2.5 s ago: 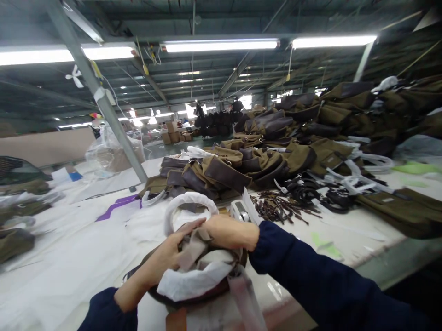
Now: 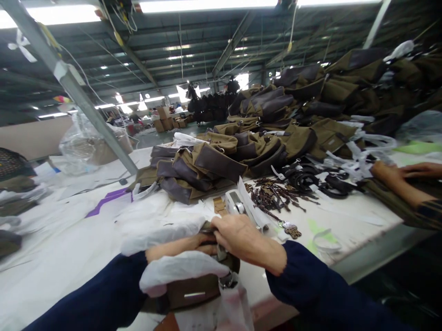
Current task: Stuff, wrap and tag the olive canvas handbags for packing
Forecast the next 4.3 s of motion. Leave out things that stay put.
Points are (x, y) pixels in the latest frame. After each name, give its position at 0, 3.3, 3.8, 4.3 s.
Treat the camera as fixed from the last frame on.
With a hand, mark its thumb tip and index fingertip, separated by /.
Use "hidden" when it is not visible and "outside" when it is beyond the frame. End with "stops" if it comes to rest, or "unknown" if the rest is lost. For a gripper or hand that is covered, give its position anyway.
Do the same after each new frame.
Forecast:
olive canvas handbag with white-wrapped handles: (190, 274) (184, 263) (173, 273) (168, 282)
right hand: (217, 232)/(218, 231) (174, 280)/(194, 273) (188, 281)/(194, 274) (198, 300)/(201, 304)

